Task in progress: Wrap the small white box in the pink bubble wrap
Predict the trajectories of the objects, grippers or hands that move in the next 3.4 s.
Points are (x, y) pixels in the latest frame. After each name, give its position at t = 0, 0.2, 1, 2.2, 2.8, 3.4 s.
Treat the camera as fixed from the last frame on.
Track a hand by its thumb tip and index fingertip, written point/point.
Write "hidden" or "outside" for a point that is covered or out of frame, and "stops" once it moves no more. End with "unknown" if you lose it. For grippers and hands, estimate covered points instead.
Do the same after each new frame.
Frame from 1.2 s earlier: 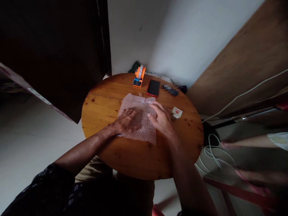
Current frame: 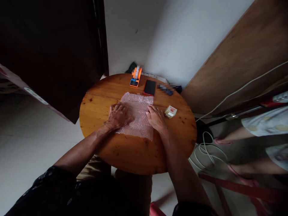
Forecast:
small white box: (171, 112) (171, 112) (170, 111) (136, 114) stops
left hand: (132, 118)/(129, 108) (132, 119)/(129, 108) (137, 133)/(142, 118) (127, 116)/(132, 107) stops
right hand: (148, 112)/(145, 106) (149, 112)/(147, 106) (169, 114)/(168, 108) (139, 119)/(137, 109) (139, 119)/(137, 109) (139, 127)/(138, 122)

